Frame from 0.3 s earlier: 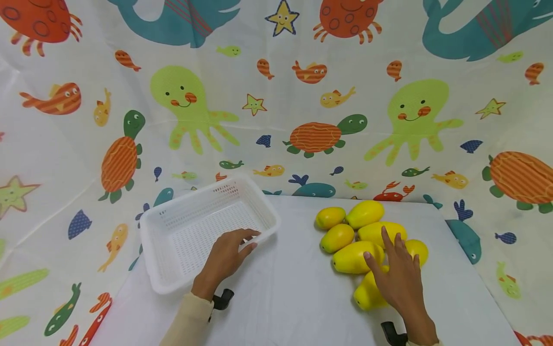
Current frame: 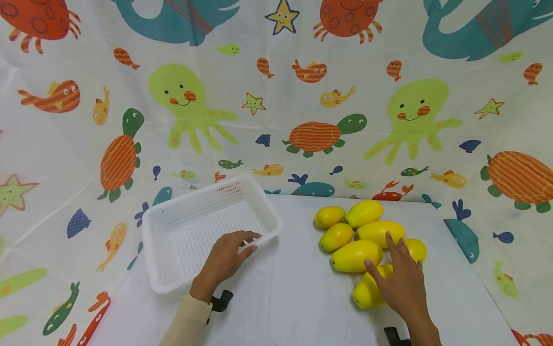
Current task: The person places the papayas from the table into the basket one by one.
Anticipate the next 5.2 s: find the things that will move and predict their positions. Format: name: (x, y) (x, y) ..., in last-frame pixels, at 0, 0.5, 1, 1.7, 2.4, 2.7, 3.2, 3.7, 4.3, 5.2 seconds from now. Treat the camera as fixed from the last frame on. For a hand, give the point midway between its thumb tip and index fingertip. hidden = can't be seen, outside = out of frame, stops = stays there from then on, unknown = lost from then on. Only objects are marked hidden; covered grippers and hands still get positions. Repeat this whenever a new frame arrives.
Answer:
white plastic basket: (210, 231) (213, 233) (222, 235) (231, 238) (240, 241) (243, 242) (249, 245) (255, 247) (260, 248) (263, 249)
large yellow papaya: (373, 287) (373, 287) (373, 287) (376, 286) (375, 290) (377, 290) (383, 295) (388, 290) (372, 266) (350, 240)
left hand: (253, 245) (255, 249) (260, 258) (267, 267) (274, 277) (277, 281) (283, 288) (288, 290) (293, 294) (289, 280)
right hand: (373, 247) (375, 266) (376, 272) (376, 273) (374, 273) (373, 275) (381, 282) (384, 276) (367, 253) (344, 232)

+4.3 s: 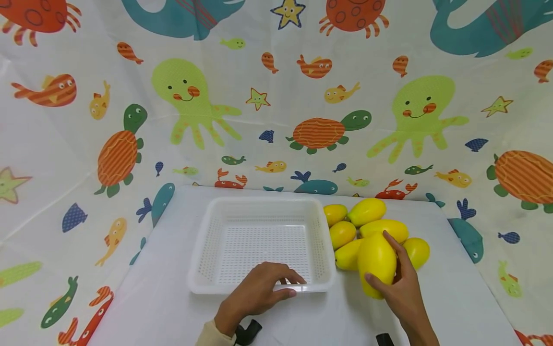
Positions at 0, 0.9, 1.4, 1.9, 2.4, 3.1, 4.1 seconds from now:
large yellow papaya: (377, 264) (354, 238) (346, 229) (333, 222) (324, 218) (310, 213) (281, 212)
left hand: (296, 291) (292, 278) (262, 252) (228, 235) (207, 232) (200, 234) (204, 236)
right hand: (370, 251) (347, 230) (338, 223) (326, 216) (316, 212) (301, 209) (269, 208)

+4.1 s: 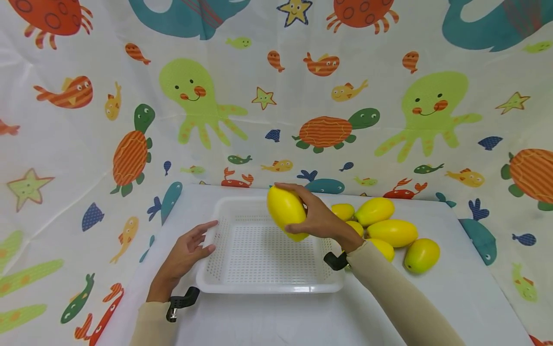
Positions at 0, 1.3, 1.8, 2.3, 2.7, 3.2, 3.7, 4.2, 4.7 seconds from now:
large yellow papaya: (287, 211) (255, 218) (249, 221) (248, 229) (248, 234) (247, 234) (248, 232) stops
right hand: (275, 208) (241, 215) (234, 220) (232, 229) (232, 235) (232, 237) (239, 233) (238, 231) (242, 226)

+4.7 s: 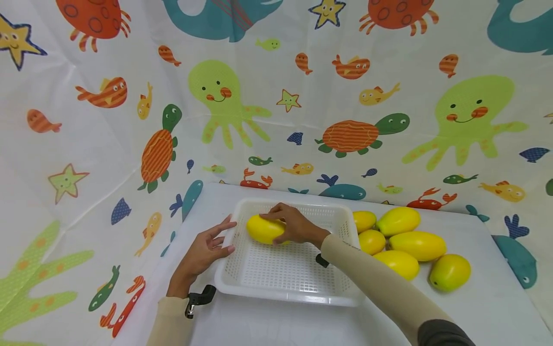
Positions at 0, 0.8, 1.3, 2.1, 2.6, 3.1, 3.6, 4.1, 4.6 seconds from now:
large yellow papaya: (393, 266) (393, 266) (393, 266) (393, 266) (393, 266) (384, 266) (386, 271) (395, 257) (376, 229)
right hand: (261, 228) (281, 220) (321, 212) (369, 232) (378, 249) (378, 261) (381, 268) (390, 254) (372, 228)

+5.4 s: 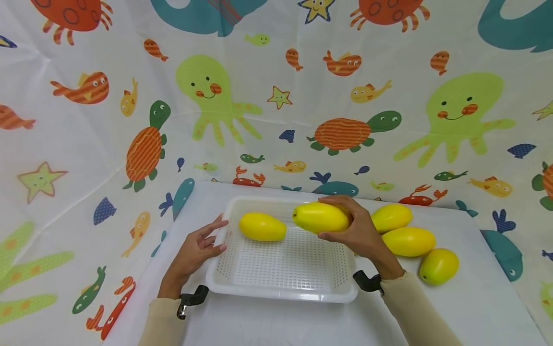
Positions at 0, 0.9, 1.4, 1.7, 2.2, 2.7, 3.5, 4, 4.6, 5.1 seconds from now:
large yellow papaya: (321, 217) (287, 221) (273, 226) (267, 230) (261, 236) (258, 243) (257, 251) stops
right hand: (316, 217) (278, 221) (265, 227) (261, 230) (254, 238) (250, 245) (249, 251) (249, 253) stops

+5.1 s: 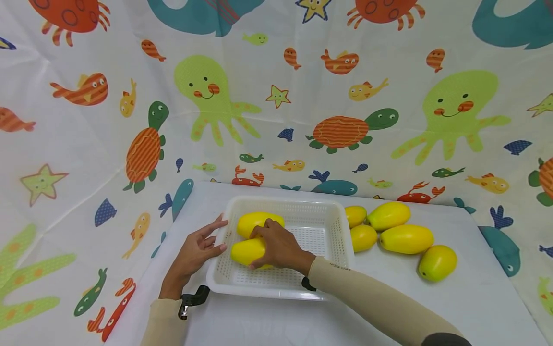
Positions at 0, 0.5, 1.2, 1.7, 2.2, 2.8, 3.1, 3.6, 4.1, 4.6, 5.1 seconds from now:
small orange-yellow papaya: (362, 238) (362, 238) (362, 238) (362, 238) (362, 238) (362, 238) (362, 238) (362, 238) (362, 238) (362, 248) (366, 253)
right hand: (244, 254) (249, 250) (260, 227) (286, 206) (318, 193) (340, 198) (346, 207) (349, 221) (349, 234) (346, 247) (354, 251)

